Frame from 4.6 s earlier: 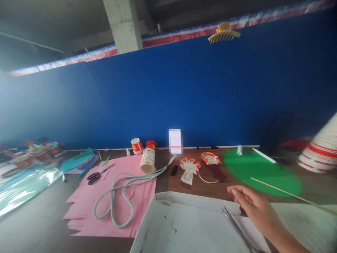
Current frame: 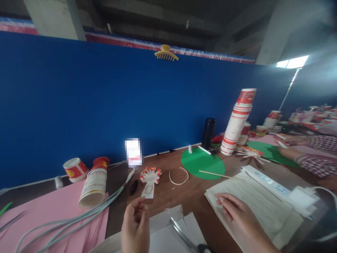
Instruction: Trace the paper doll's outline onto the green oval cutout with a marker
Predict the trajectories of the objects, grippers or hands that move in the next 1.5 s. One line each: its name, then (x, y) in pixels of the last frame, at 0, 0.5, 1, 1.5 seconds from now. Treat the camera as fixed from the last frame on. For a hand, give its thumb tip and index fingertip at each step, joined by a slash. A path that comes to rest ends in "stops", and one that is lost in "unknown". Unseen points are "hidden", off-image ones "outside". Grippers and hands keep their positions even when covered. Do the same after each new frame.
left hand: (147, 202)/(143, 200) (144, 202)/(142, 200) (148, 205)/(149, 203) (148, 206)/(150, 204)
right hand: (218, 197)/(215, 198) (213, 197)/(210, 200) (197, 176)/(197, 170) (197, 176)/(197, 170)

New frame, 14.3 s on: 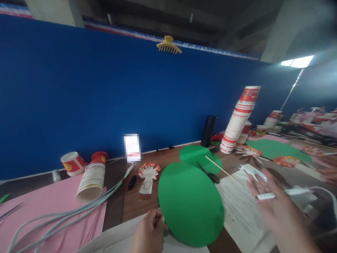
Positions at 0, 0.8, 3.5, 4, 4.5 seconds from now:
green oval cutout: (191, 204) (191, 204) hidden hidden (197, 158)
white marker: (270, 195) (258, 203) hidden hidden hidden
right hand: (263, 172)/(260, 170) (242, 185)/(239, 185) unknown

